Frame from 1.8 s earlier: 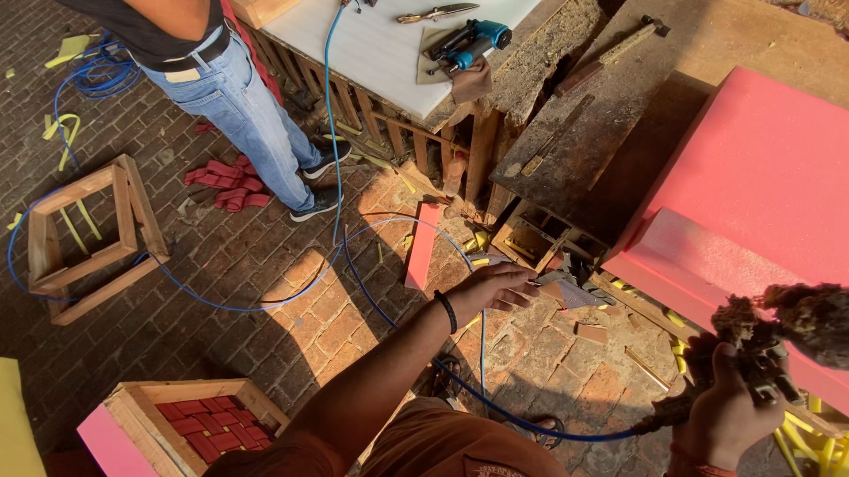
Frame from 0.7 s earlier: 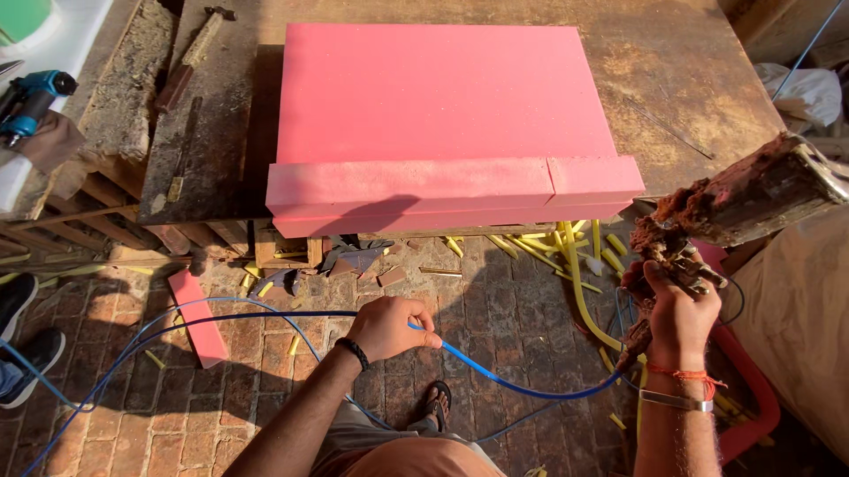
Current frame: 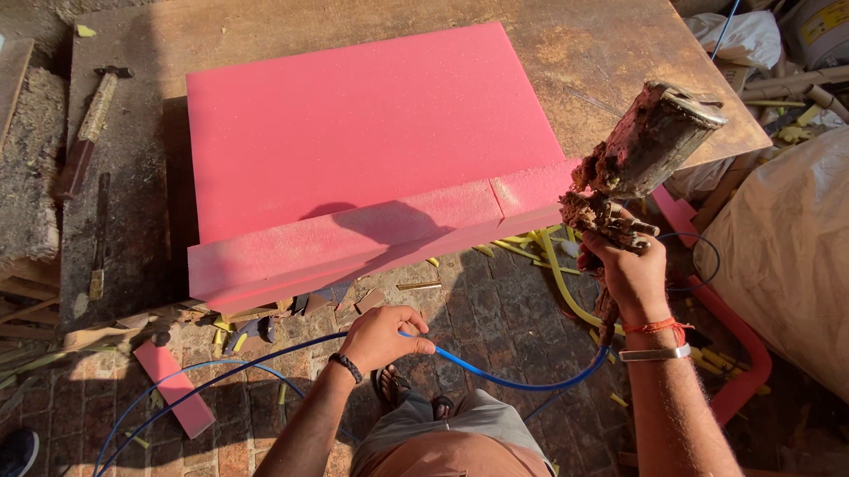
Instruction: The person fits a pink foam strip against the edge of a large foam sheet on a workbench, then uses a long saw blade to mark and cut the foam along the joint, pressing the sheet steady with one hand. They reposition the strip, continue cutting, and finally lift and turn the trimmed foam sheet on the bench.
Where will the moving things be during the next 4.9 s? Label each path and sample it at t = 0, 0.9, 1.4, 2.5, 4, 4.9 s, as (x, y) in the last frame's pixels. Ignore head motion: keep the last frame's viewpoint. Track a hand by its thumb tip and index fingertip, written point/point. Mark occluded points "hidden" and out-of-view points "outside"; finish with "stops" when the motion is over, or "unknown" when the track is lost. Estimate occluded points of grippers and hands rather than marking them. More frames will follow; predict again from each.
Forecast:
glue-crusted spray gun: (630, 166) (703, 172) (685, 170) (473, 292) (696, 277) (626, 281)
blue air hose: (438, 352) (505, 353) (500, 367) (322, 475) (459, 404) (445, 421)
left hand: (432, 352)/(421, 333) (492, 354)/(476, 333) (485, 369)/(467, 343) (320, 467)/(311, 428) (446, 402)/(435, 376) (432, 420)/(421, 389)
right hand: (589, 233)/(592, 215) (656, 239)/(656, 226) (642, 240)/(639, 220) (441, 366)/(444, 334) (633, 323)/(644, 300) (582, 334)/(590, 308)

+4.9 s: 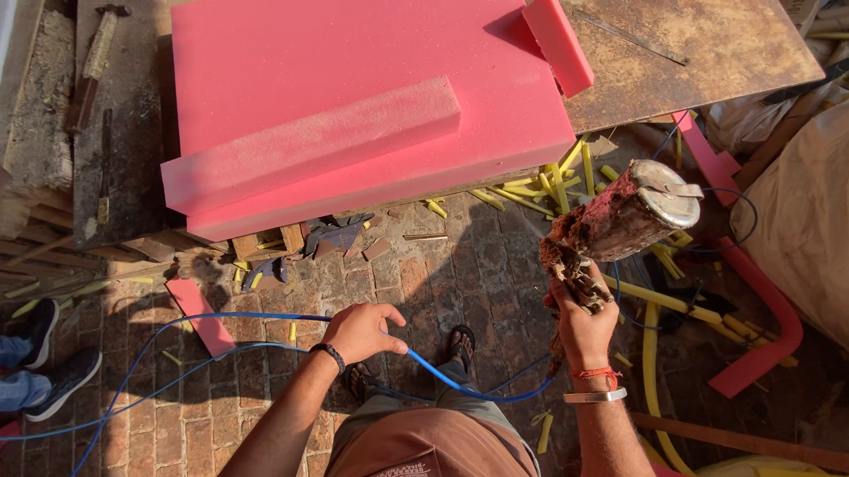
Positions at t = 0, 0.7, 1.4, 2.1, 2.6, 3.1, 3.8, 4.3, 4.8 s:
glue-crusted spray gun: (610, 225) (330, 252) (225, 276) (390, 263) (568, 238) (706, 209) (598, 201) (315, 223) (46, 190)
blue air hose: (411, 354) (316, 380) (290, 389) (367, 359) (417, 343) (473, 332) (440, 343) (359, 359) (225, 375)
left hand: (404, 354)/(399, 326) (300, 380)/(293, 351) (275, 390)/(269, 361) (353, 360)/(353, 326) (411, 340)/(408, 311) (464, 326)/(460, 297) (431, 342)/(426, 310) (347, 360)/(341, 326) (209, 376)/(203, 359)
right hand: (558, 279)/(571, 254) (400, 287)/(405, 262) (354, 302)/(360, 275) (458, 297)/(466, 274) (545, 286)/(553, 267) (613, 275)/(620, 255) (549, 276)/(551, 250) (409, 278)/(406, 248) (255, 237)/(256, 210)

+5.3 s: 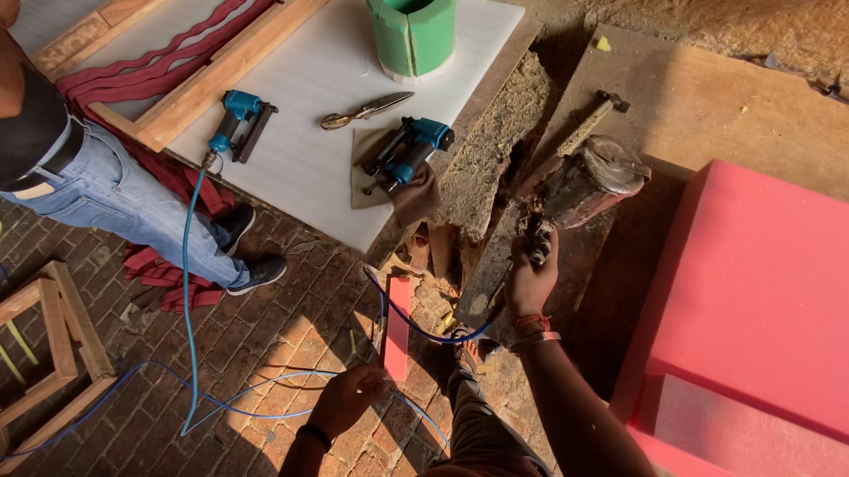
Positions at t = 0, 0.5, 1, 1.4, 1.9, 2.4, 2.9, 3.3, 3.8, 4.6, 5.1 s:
glue-crusted spray gun: (573, 195) (530, 146) (517, 151) (509, 149) (513, 157) stops
blue air hose: (385, 331) (420, 274) (431, 274) (427, 271) (416, 295) stops
long pink foam strip: (756, 437) (756, 437) (756, 437) (756, 437) (756, 437) (756, 437) (845, 456) outside outside outside outside
left hand: (387, 388)/(386, 379) (398, 324)/(399, 320) (418, 310)/(415, 306) (416, 321)/(415, 312) (492, 388)/(498, 377) (592, 405)/(597, 327) (636, 401)/(609, 326) (593, 415)/(583, 374) (596, 446)/(588, 432) (602, 437)/(592, 428) (586, 434)/(580, 418)
right hand: (519, 246)/(548, 223) (506, 204)/(531, 198) (495, 211)/(534, 192) (495, 216)/(541, 198) (591, 426)/(608, 414) outside outside outside outside outside outside

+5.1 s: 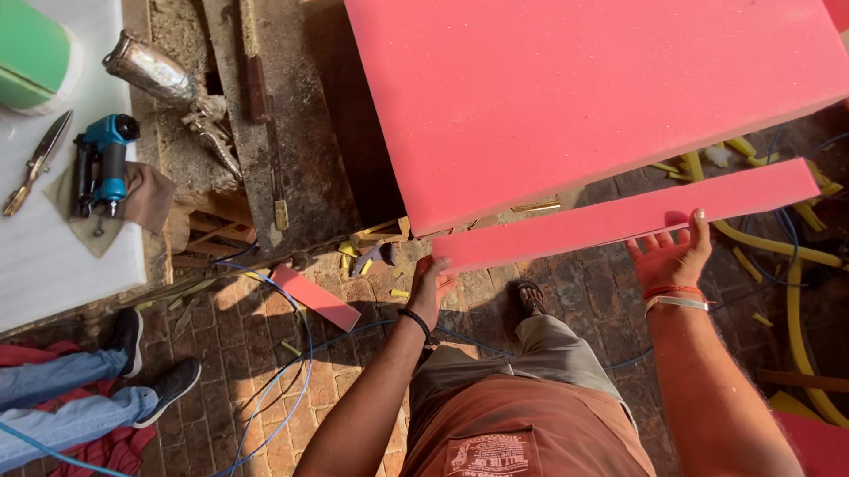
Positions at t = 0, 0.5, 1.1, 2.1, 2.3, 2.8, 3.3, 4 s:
long pink foam strip: (626, 219) (617, 211) (616, 194) (613, 188) (615, 185) (613, 187) (608, 197) (601, 205)
left hand: (448, 255)/(448, 248) (484, 234)/(478, 227) (502, 224)/(490, 225) (495, 222)/(479, 229) (497, 219)/(481, 227) (524, 217)/(512, 221) (540, 213)/(530, 221) (543, 224)/(542, 225)
right hand: (701, 209)/(679, 211) (814, 162)/(792, 154) (784, 138)/(761, 139) (773, 132)/(753, 136) (774, 130)/(755, 140) (762, 143)/(734, 148) (708, 175)/(699, 171) (716, 173)/(703, 168)

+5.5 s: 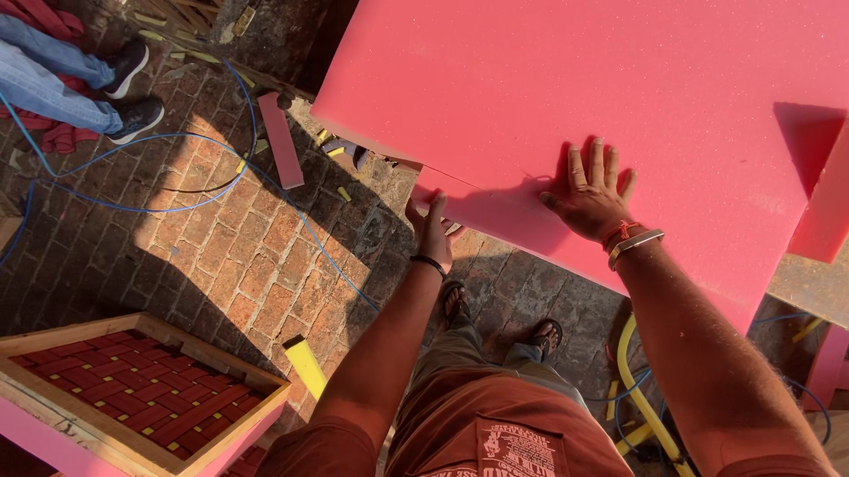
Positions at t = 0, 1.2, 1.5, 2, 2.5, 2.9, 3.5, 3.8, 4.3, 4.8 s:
short pink foam block: (825, 196) (825, 196) (825, 196) (825, 196) (820, 169) (794, 187) (432, 139) (379, 112) (354, 128) (378, 177)
left hand: (445, 191)/(409, 190) (529, 246)/(515, 247) (596, 262)/(582, 280) (548, 293)/(546, 298) (555, 286)/(545, 273) (526, 281)/(522, 261) (368, 159)/(403, 166) (354, 137)/(366, 144) (334, 161)/(351, 139) (324, 133)/(338, 111)
right hand: (540, 194)/(571, 143) (548, 185)/(556, 152) (659, 181)/(640, 210) (723, 236)/(725, 240) (769, 175)/(810, 148) (752, 209)/(717, 169) (451, 181)/(455, 134) (411, 164)/(405, 119) (407, 185)/(420, 177) (417, 200)/(430, 206)

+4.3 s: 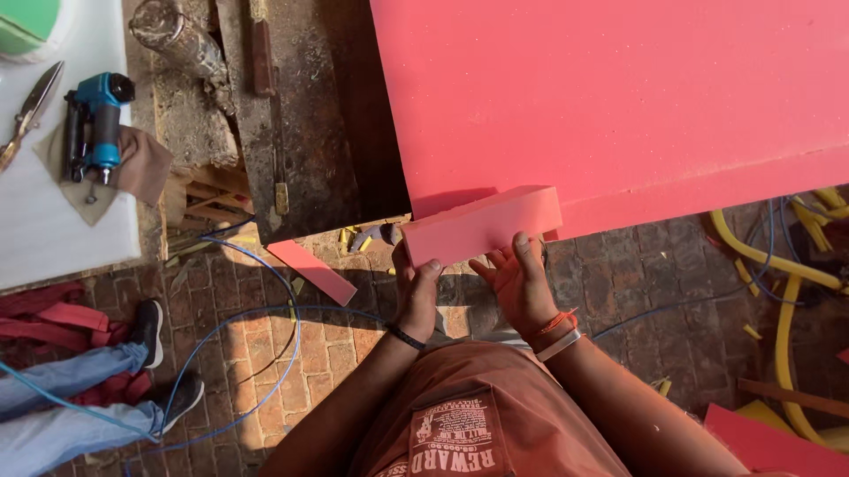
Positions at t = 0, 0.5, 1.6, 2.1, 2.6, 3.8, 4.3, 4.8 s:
short pink foam block: (482, 225) (490, 249) (495, 236) (496, 237) (496, 235) (495, 236) (502, 249) (492, 273)
left hand: (434, 262)/(421, 232) (391, 243)/(383, 217) (473, 200)/(456, 143) (477, 200)/(461, 143) (481, 204)/(466, 145) (477, 208)/(464, 147) (480, 209)/(469, 148) (483, 201)/(469, 143)
right hand: (523, 237)/(510, 222) (509, 241)/(513, 238) (510, 226)/(527, 231) (520, 228)/(532, 234) (522, 226)/(536, 235) (474, 236)/(479, 236) (488, 249)/(495, 250) (476, 274)/(479, 270)

